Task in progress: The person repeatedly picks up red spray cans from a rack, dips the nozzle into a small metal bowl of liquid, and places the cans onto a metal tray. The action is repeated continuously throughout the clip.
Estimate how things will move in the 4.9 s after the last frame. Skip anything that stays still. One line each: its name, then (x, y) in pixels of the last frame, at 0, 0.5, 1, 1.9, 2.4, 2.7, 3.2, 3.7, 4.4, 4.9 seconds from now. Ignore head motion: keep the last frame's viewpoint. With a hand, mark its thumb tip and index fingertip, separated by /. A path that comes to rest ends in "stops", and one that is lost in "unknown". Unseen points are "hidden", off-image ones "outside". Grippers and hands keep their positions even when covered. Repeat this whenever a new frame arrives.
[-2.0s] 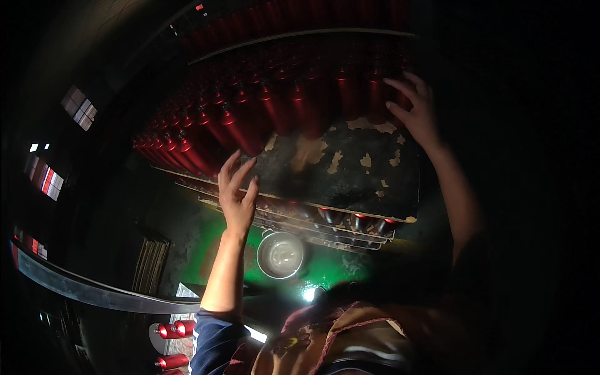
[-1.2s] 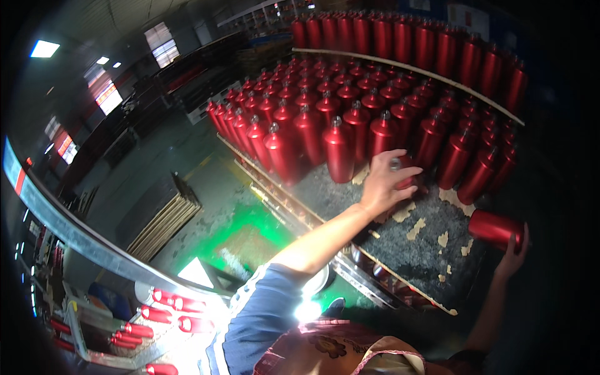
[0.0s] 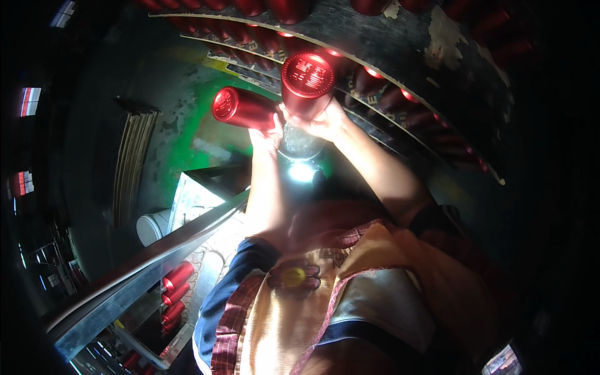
red metal bottle: (307, 86) (345, 160) (308, 253) (168, 260) (184, 304) (184, 304) (184, 304) hidden hidden hidden
red metal bottle: (244, 108) (293, 238) (232, 317) (210, 325) (174, 269) (180, 307) hidden hidden hidden hidden
red metal bottle: hidden hidden hidden hidden hidden hidden (514, 61) (520, 108) (334, 75) (304, 88)
red metal bottle: hidden hidden hidden hidden hidden hidden outside outside (257, 120) (243, 126)
left hand: (246, 112)/(262, 103) (269, 225)/(280, 213) (222, 319)/(214, 321) (207, 328)/(198, 330) (167, 267)/(157, 266) (182, 307)/(175, 306) (316, 98)/(304, 69) outside (253, 122)/(269, 113) (246, 122)/(264, 112)
right hand: (313, 79)/(289, 90) (335, 145)/(314, 159) (298, 217)/(286, 226) (174, 252)/(163, 251) (326, 271)/(316, 263) (467, 233)/(475, 221) (514, 46)/(516, 31) (542, 119)/(544, 107) (340, 66)/(307, 82) (313, 69)/(282, 83)

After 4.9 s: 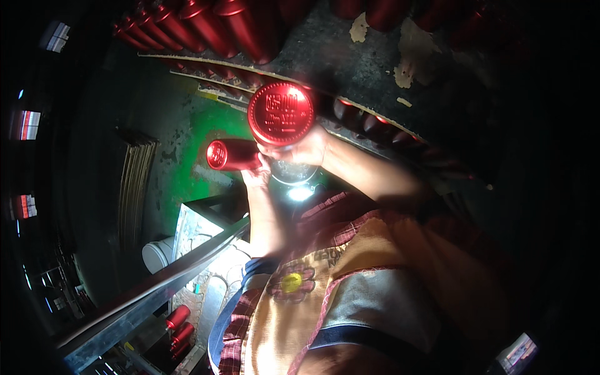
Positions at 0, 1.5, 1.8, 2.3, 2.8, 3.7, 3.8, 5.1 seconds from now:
red metal bottle: (281, 117) (478, 47) stops
red metal bottle: (234, 155) (410, 23) stops
red metal bottle: hidden (468, 16) (529, 73) (394, 141) (285, 93) (471, 88) (466, 87) (472, 85)
red metal bottle: hidden outside outside (251, 103) (242, 131) (314, 23) (327, 21) (349, 3)
left hand: (236, 151)/(252, 140) outside outside (224, 112)/(222, 95) (241, 137)/(259, 124) (323, 13)/outside (350, 11)/outside (201, 168)/(186, 157)
right hand: (286, 99)/(258, 116) (458, 16)/(459, 1) (545, 89)/(552, 81) (449, 98)/(427, 78) (297, 83)/(276, 90) (479, 88)/(482, 59) (472, 83)/(475, 56) outside

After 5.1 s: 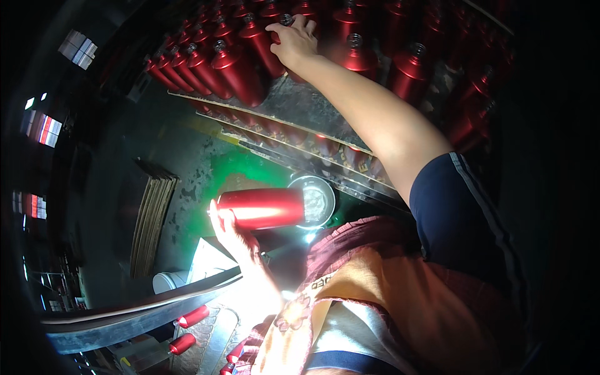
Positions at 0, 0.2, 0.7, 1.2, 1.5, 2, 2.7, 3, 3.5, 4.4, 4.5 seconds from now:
red metal bottle: (262, 208) (265, 214) (248, 199) (249, 188) (269, 198) (223, 318) (181, 343) stops
red metal bottle: (291, 45) (277, 69) (258, 158) (292, 140) (332, 147) (380, 226) (201, 286) (203, 283) (183, 332) stops
left hand: (228, 211)/(214, 200) (225, 216)/(224, 203) (245, 198)/(260, 189) (246, 189)/(262, 179) (250, 227)/(268, 215) (192, 368)/(189, 361) (188, 369)/(184, 366) outside/(220, 373) (237, 356)/(230, 354) (342, 44)/(339, 33) (346, 23)/(344, 13)
right hand: (275, 47)/(268, 29) (260, 66)/(251, 42) (280, 132)/(273, 129) (287, 150)/(268, 161) (303, 182)/(285, 188) (366, 249)/(347, 253) (180, 333)/(172, 331) (189, 330)/(180, 330) (217, 335)/(206, 335) (488, 92)/(487, 74) (481, 69)/(478, 52)

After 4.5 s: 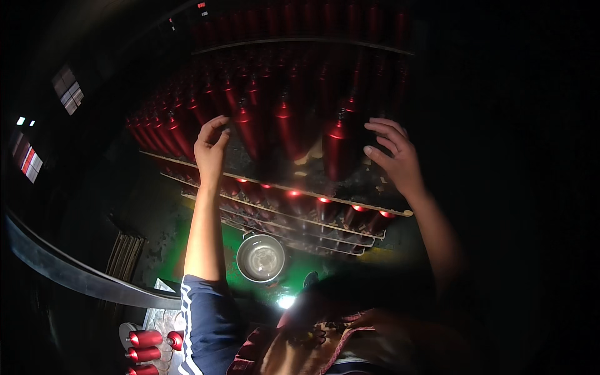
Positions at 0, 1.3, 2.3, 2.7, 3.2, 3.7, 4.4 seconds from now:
red metal bottle: (351, 114) (365, 143) outside hidden outside stops
red metal bottle: (290, 127) (276, 190) hidden hidden outside outside outside
red metal bottle: (338, 147) (395, 177) outside outside outside outside outside
red metal bottle: (250, 131) hidden hidden hidden hidden hidden outside
left hand: (225, 139)/(224, 128) (259, 194)/(250, 180) unknown
right hand: (368, 155)/(366, 133) (395, 139)/(390, 122) outside unknown

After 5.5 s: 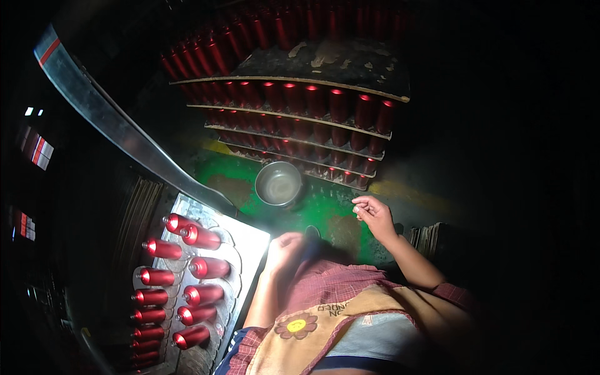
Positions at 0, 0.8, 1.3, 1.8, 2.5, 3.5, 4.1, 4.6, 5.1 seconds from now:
red metal bottle: hidden (346, 9) (333, 23) (289, 66) (243, 98) (307, 33) (309, 43) stops
red metal bottle: hidden (279, 27) (281, 30) (246, 116) (219, 144) (258, 44) (263, 46) stops
red metal bottle: hidden hidden hidden hidden hidden hidden (218, 51) (213, 59) (218, 97)
left hand: (300, 239)/(302, 237) (279, 30)/(276, 15) (286, 30)/(282, 22) (223, 106)/(233, 106) (221, 143)/(232, 138) (260, 41)/(256, 31) (226, 45)/(219, 37) (222, 54)/(214, 46) (198, 95)/(189, 96)
right hand: (354, 210)/(352, 202) (333, 30)/(332, 16) (331, 24)/(327, 14) (314, 44)/(299, 49) (248, 100)/(235, 108) (305, 31)/(300, 19) (317, 12)/(312, 7) (316, 19)/(309, 12) (397, 19)/(405, 15)

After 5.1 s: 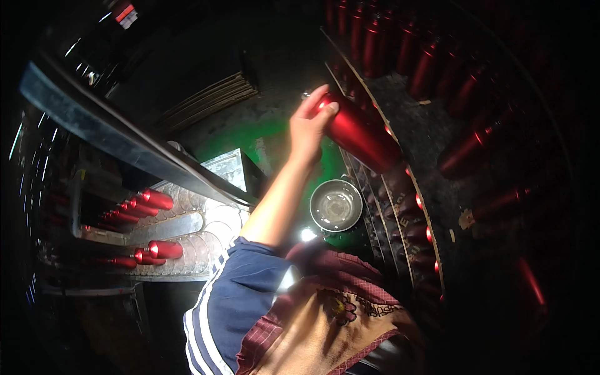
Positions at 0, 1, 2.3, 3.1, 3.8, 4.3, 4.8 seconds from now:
red metal bottle: (502, 204) (502, 204) (502, 204) (479, 211) (364, 307) (204, 302) (137, 205)
red metal bottle: (469, 152) (469, 152) (469, 152) (440, 155) (223, 269) (108, 267) (111, 206)
red metal bottle: (356, 131) (312, 140) (413, 109) (397, 129) (197, 265) (109, 287) (109, 222)
red metal bottle: (527, 286) (361, 148) (493, 270) (475, 271) (352, 361) (210, 325) (133, 228)
left hand: (335, 106)/(327, 89) (311, 142)/(331, 152) (426, 100)/(435, 83) (457, 137)/(462, 132) (201, 256)/(206, 239) (101, 267)/(98, 258) (111, 202)/(112, 198)

